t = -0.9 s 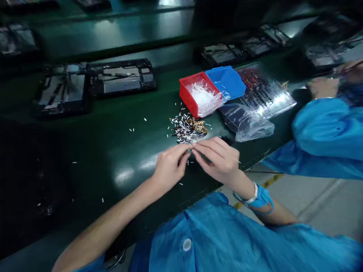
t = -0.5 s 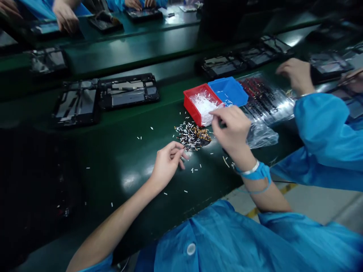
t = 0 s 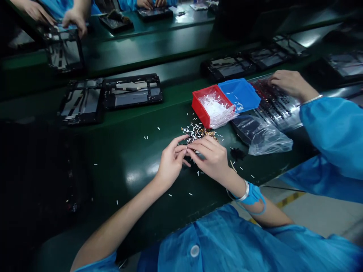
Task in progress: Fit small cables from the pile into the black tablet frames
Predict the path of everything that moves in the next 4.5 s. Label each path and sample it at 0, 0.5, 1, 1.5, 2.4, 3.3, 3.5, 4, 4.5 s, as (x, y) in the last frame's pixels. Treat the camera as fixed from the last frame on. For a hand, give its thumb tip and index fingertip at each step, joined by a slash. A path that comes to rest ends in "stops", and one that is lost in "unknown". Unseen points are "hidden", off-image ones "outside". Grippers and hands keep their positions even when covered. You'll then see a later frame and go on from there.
black tablet frame with silver panels: (133, 91) (133, 91) (133, 91) (150, 79) (160, 174) stops
small black cable: (188, 147) (191, 131) (210, 125) (211, 126) (147, 185) (140, 179) (142, 178) (142, 177) (142, 173)
left hand: (189, 149)/(189, 135) (190, 143)/(183, 129) unknown
right hand: (190, 148)/(187, 150) (200, 131)/(194, 129) (214, 128)/(209, 125) (214, 129)/(210, 128) (145, 182)/(147, 178) (140, 172)/(141, 172) (140, 170)/(143, 170) (141, 168)/(143, 170) (143, 166)/(142, 168)

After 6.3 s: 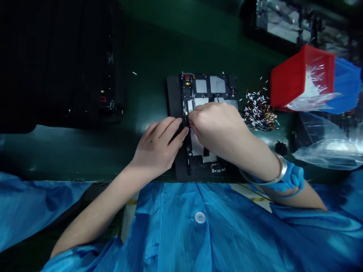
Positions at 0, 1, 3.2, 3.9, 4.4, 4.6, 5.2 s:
black tablet frame with silver panels: (210, 125) (197, 110) hidden (237, 122) stops
small black cable: hidden (181, 87) hidden (200, 119) stops
left hand: (179, 141)/(189, 131) (184, 148)/(167, 123) unknown
right hand: (195, 123)/(190, 131) (234, 135)/(227, 118) (303, 166)/(293, 164) (283, 160)/(276, 161) (277, 156)/(271, 154) (274, 161)/(272, 152) (284, 160)/(278, 156)

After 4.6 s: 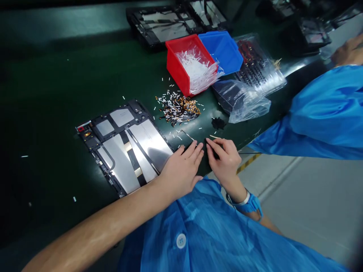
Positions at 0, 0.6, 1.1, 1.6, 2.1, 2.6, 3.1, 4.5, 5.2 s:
black tablet frame with silver panels: (162, 25) (162, 25) (162, 25) (162, 25) (162, 25) (162, 25) (162, 25) (122, 27) (146, 161)
small black cable: (188, 136) (188, 136) (188, 136) (182, 137) (182, 127) (182, 117) (168, 118) (215, 70) (189, 89)
left hand: (202, 177)/(203, 151) (202, 176)/(202, 151) (201, 170)/(201, 152) (172, 130)/(177, 122) (184, 130)/(190, 140) (178, 124)/(184, 118) (170, 118)/(166, 91) outside/(99, 4) (163, 234)/(159, 208)
right hand: (209, 145)/(204, 139) (215, 141)/(210, 139) (205, 140)/(201, 140) (192, 140)/(192, 142) (191, 126)/(189, 131) (190, 108)/(185, 114) (174, 110)/(169, 118) (225, 55)/(223, 54) (182, 96)/(190, 89)

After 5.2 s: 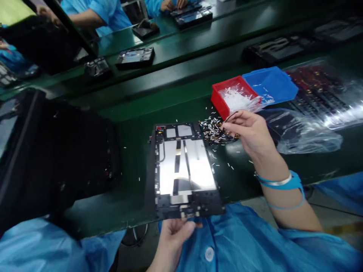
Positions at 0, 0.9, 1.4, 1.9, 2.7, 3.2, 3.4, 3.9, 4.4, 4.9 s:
small black cable: (228, 119) (166, 165) (168, 164) (169, 161) (168, 157) (169, 157) (168, 156) (166, 152) (167, 152) (169, 164)
left hand: (192, 222)/(190, 205) (162, 188)/(164, 173) (164, 187)/(166, 172) (168, 189)/(171, 170) (168, 187)/(174, 172) (166, 185)/(172, 170) (166, 185)/(171, 170) (168, 172)/(172, 162) (170, 179)/(173, 162) (169, 171)/(173, 157)
right hand: (220, 126)/(227, 120) (165, 159)/(166, 159) (166, 155)/(169, 155) (168, 155)/(170, 155) (168, 152)/(171, 152) (168, 151)/(172, 151) (167, 147)/(167, 145) (191, 142)/(190, 143) (169, 145)/(169, 146) (165, 143)/(167, 144)

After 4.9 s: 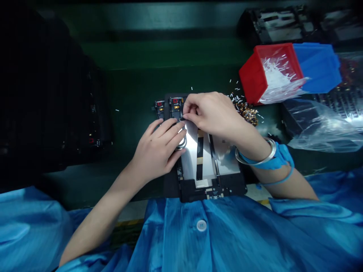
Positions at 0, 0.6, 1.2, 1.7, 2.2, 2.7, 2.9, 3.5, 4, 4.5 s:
black tablet frame with silver panels: (205, 149) (202, 147) (214, 141) (222, 133) (170, 23) outside outside outside outside hidden
small black cable: (184, 141) (181, 136) (186, 143) (189, 125) hidden hidden hidden hidden hidden hidden
small black cable: hidden hidden hidden hidden (252, 124) (251, 119) (246, 117) (265, 125) (259, 147) (254, 148)
left hand: (185, 149)/(191, 133) (188, 185)/(174, 156) (179, 154)/(179, 142) (197, 177)/(168, 136) (133, 30)/(136, 26) (152, 42)/(158, 8) (223, 99)/(229, 92) (233, 138)/(237, 124) (242, 162)/(248, 151) (250, 180)/(250, 159)
right hand: (183, 112)/(185, 114) (226, 153)/(221, 136) (234, 156)/(244, 134) (242, 144)/(247, 123) (261, 125)/(256, 126) (257, 121)/(250, 121) (251, 120)/(244, 123) (275, 123)/(269, 128) (281, 147)/(275, 145) (285, 146)/(280, 146)

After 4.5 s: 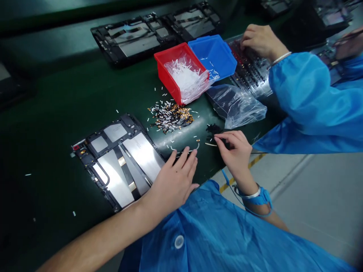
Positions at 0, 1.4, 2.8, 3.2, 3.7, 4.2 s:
small black cable: (195, 149) (197, 142) (174, 146) (165, 135) (142, 123) (151, 109)
left hand: (199, 183)/(196, 159) (199, 184)/(199, 161) (177, 148)/(173, 157) (161, 140)/(172, 143) (145, 122)/(144, 104) (144, 125)/(138, 95)
right hand: (216, 136)/(213, 138) (199, 140)/(197, 142) (178, 147)/(182, 151) (164, 137)/(162, 141) (144, 122)/(141, 125) (159, 99)/(154, 105)

